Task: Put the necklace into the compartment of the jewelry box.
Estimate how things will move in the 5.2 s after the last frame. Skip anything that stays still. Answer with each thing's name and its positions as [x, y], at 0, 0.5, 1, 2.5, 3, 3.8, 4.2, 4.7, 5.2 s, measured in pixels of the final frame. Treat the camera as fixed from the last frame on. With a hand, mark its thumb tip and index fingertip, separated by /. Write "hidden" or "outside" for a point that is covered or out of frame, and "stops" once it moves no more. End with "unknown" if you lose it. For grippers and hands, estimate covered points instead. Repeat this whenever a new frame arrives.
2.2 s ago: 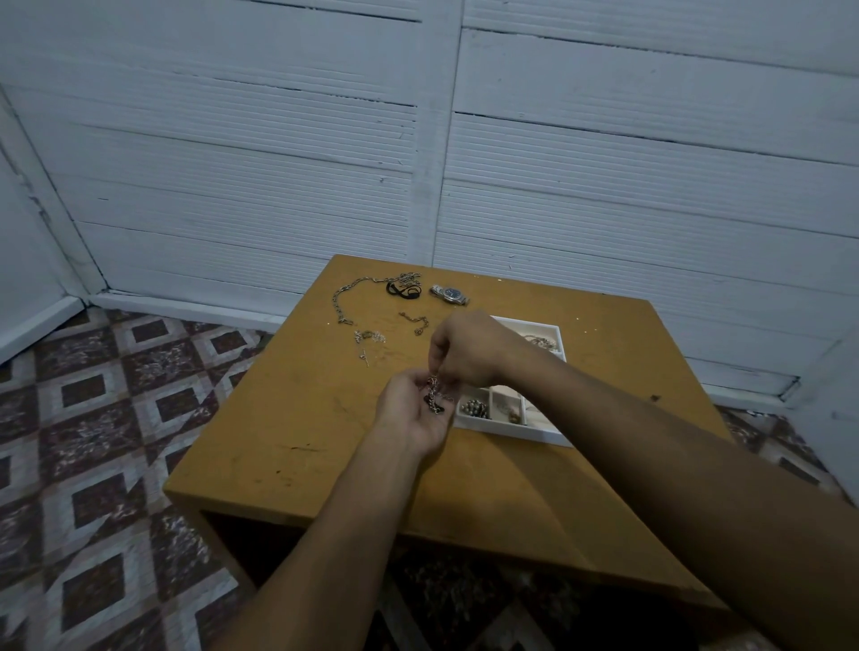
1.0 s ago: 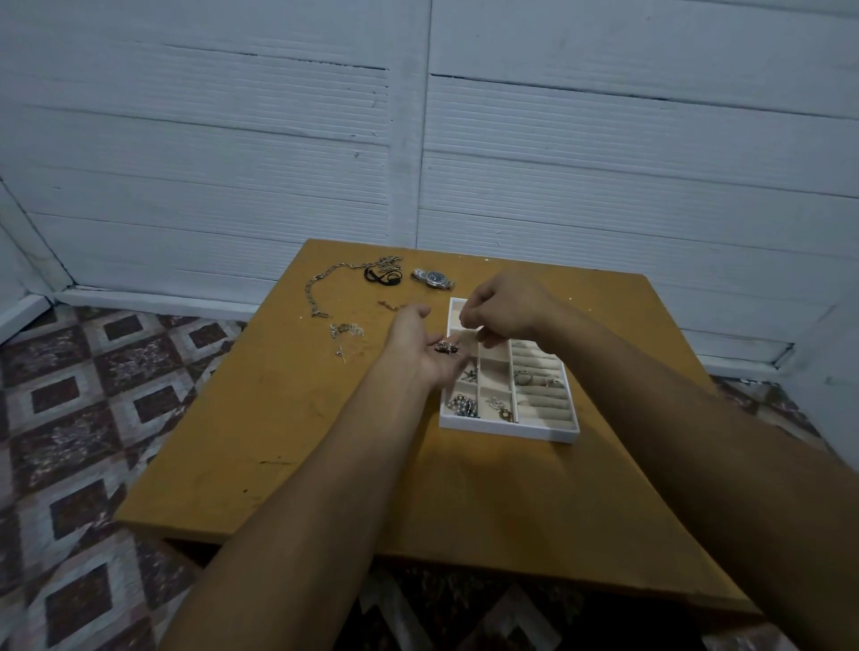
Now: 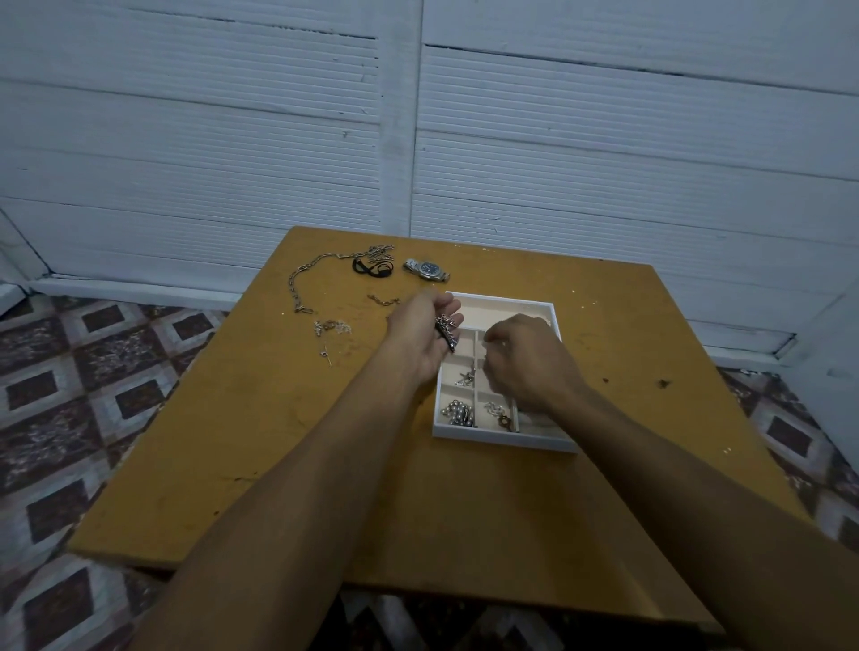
dark chunky chain: [447, 332] [450, 333] [462, 345] stops
thin silver necklace: [331, 337] [331, 337] [331, 337] [315, 333] [315, 336] [329, 335] [325, 325] [358, 321] [371, 347]
left hand: [451, 304]/[458, 302] [456, 299]/[465, 295] [451, 295]/[462, 297] [288, 365]/[302, 350] [297, 360]/[308, 347] [310, 325]/[332, 313] [309, 314]/[360, 323] [364, 351]/[387, 380] [359, 355]/[401, 347]
right hand: [494, 344]/[486, 344] [486, 356]/[487, 362] [495, 351]/[489, 355] [320, 346]/[329, 347] [324, 338]/[334, 338] [336, 283]/[329, 287] [335, 260]/[327, 262] [367, 222]/[353, 224] [372, 256]/[360, 256]

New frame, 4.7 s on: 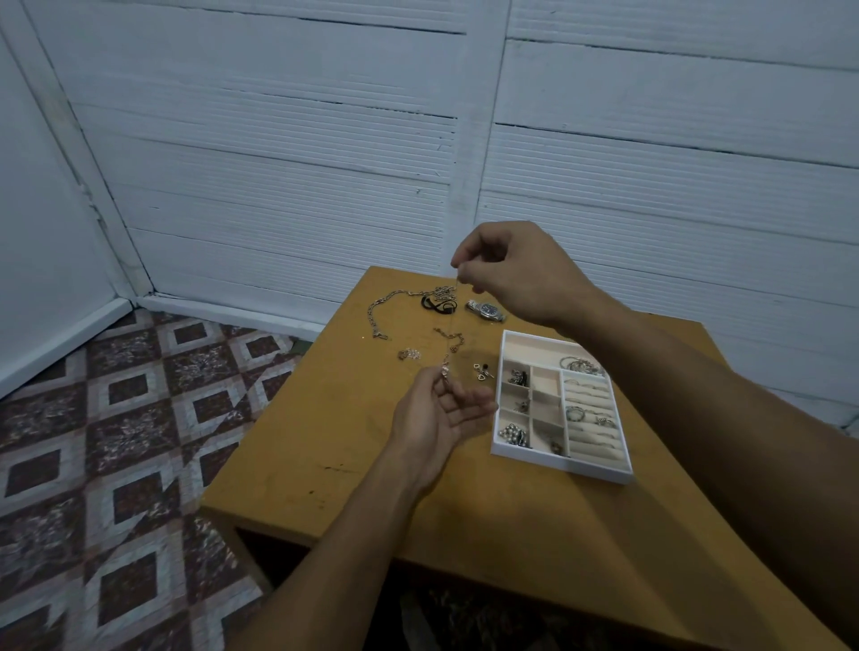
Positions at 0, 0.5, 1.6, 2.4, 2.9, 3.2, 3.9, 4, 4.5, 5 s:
thin silver necklace: [448, 342] [453, 364] [481, 428] [504, 405] [520, 403] stops
left hand: [441, 370]/[461, 395] [437, 373]/[471, 371] [472, 388]/[510, 396] [504, 362]/[502, 389] [499, 339]/[491, 357] [498, 336]/[490, 367] [410, 366]/[420, 372] [408, 367]/[418, 372] [394, 365]/[400, 358] [419, 354]/[422, 341]
right hand: [463, 267]/[453, 269] [467, 293]/[459, 292] [498, 394]/[490, 400] [563, 395]/[555, 403] [558, 394]/[551, 401] [555, 402]/[543, 409] [503, 392]/[491, 395] [498, 389]/[487, 390] [465, 353]/[455, 346] [453, 346]/[451, 344]

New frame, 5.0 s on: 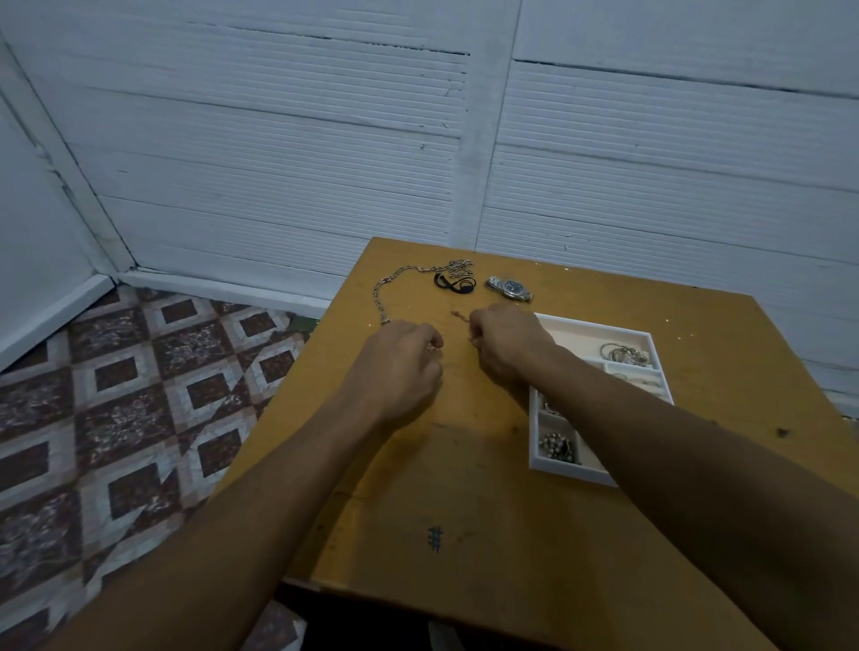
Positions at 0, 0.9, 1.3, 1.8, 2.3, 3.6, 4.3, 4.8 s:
short gold link chain: [460, 317] [511, 369] [547, 373] [542, 405] hidden [532, 414] [546, 382] [554, 363]
left hand: [439, 349]/[441, 332] [471, 339]/[501, 342] [513, 364]/[569, 379] [514, 385]/[563, 387] [500, 379]/[549, 376] [513, 372]/[552, 375] [559, 334]/[572, 332] [554, 310]/[573, 317]
right hand: [476, 335]/[473, 331] [516, 297]/[519, 300] [560, 309]/[563, 313] [557, 351]/[560, 355] [562, 451]/[554, 453] [583, 406]/[568, 395] [604, 378]/[593, 359] [600, 381]/[591, 369]

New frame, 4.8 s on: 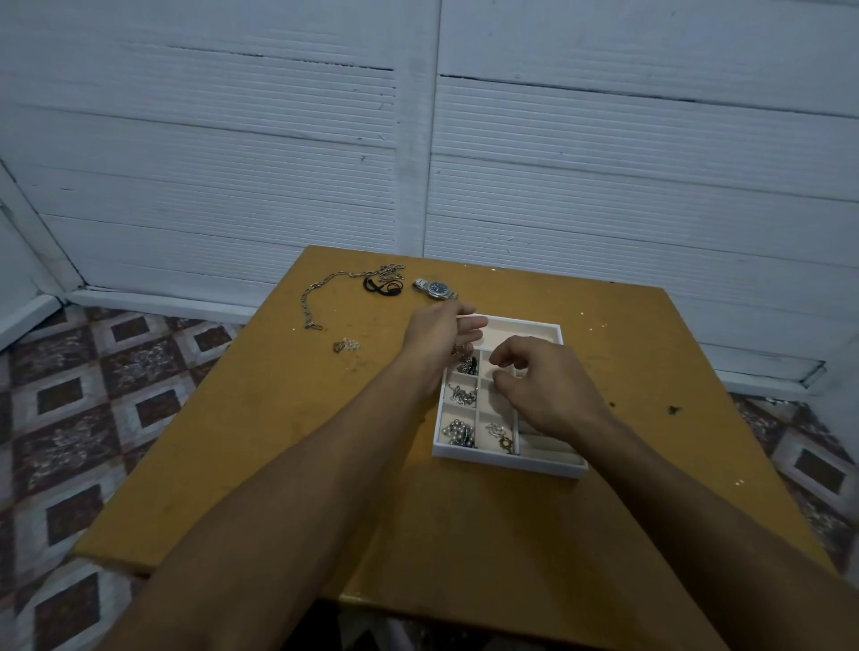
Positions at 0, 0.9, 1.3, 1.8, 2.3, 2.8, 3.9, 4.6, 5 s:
long silver link necklace: [341, 274] [341, 274] [341, 274] [341, 274] [344, 272] [312, 302] [328, 260] [305, 299] [295, 255]
left hand: [459, 305]/[477, 311] [333, 322]/[357, 332] [266, 316]/[292, 321] [257, 320]/[282, 324] [263, 321]/[287, 325] [241, 311]/[264, 309] [275, 302]/[277, 309] [263, 235]/[269, 248] [286, 180]/[294, 184]
right hand: [495, 369]/[490, 358] [432, 366]/[423, 363] [335, 326]/[334, 320] [314, 322]/[317, 316] [314, 307]/[307, 307] [285, 273]/[280, 278] [379, 180]/[367, 176] [361, 248]/[347, 255] [285, 314]/[293, 295]

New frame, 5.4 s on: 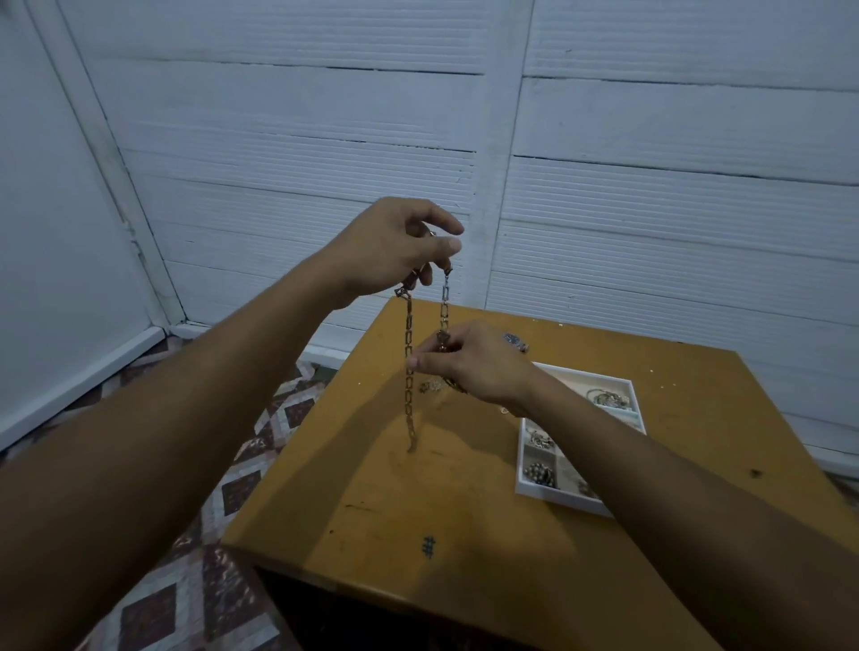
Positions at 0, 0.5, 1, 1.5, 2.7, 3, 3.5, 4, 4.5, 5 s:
long silver link necklace: [420, 311] [460, 353] [483, 384] [462, 430] [495, 456] [511, 467] [504, 469] [518, 482] [529, 480] [527, 409]
left hand: [456, 239]/[459, 231] [417, 362]/[424, 363] [465, 403]/[510, 412] [446, 418]/[481, 415] [460, 410]/[511, 415] [487, 425]/[535, 427] [473, 427]/[523, 429] [497, 426]/[563, 443] [518, 420]/[570, 447] [539, 379]/[551, 388]
right hand: [408, 355]/[409, 366] [465, 340]/[476, 354] [477, 339]/[492, 352] [473, 360]/[490, 372] [499, 431]/[505, 431] [504, 408]/[506, 408] [511, 438]/[491, 435] [535, 469]/[511, 453] [547, 480]/[532, 462] [601, 386]/[589, 384]

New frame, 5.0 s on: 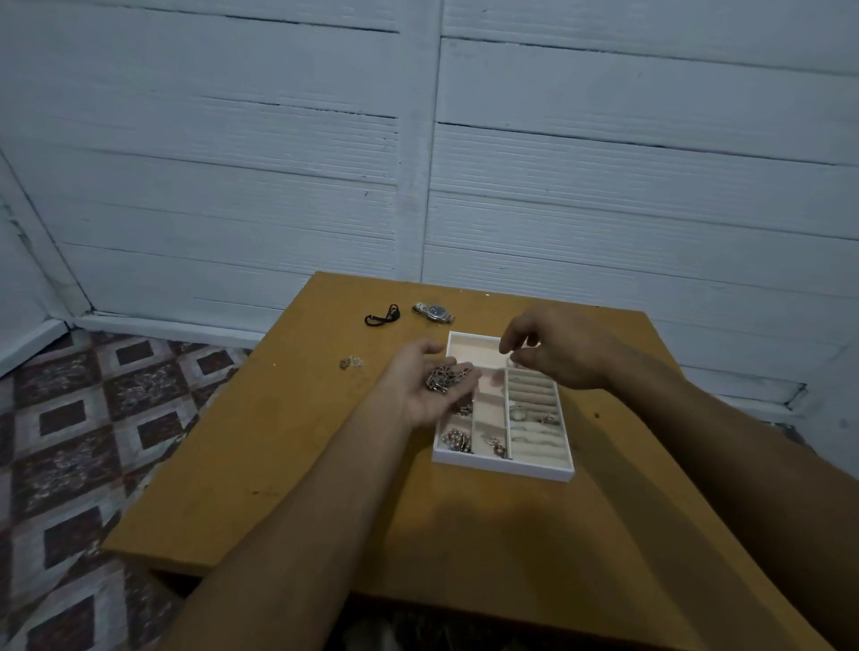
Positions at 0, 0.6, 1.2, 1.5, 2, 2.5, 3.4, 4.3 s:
long silver link necklace: [444, 378] [465, 347] [488, 349] [483, 360] [476, 354] [474, 352] stops
left hand: [452, 347]/[467, 356] [482, 346]/[490, 340] [478, 353]/[495, 332] [470, 348]/[489, 340] [474, 357]/[475, 339] [466, 342]/[473, 334] [477, 354]/[469, 334] [476, 347]/[471, 334]
right hand: [510, 350]/[499, 349] [519, 349]/[508, 353] [514, 350]/[503, 353] [517, 352]/[507, 356] [476, 356]/[486, 355] [486, 349]/[483, 345] [478, 356]/[489, 345] [475, 346]/[493, 348]

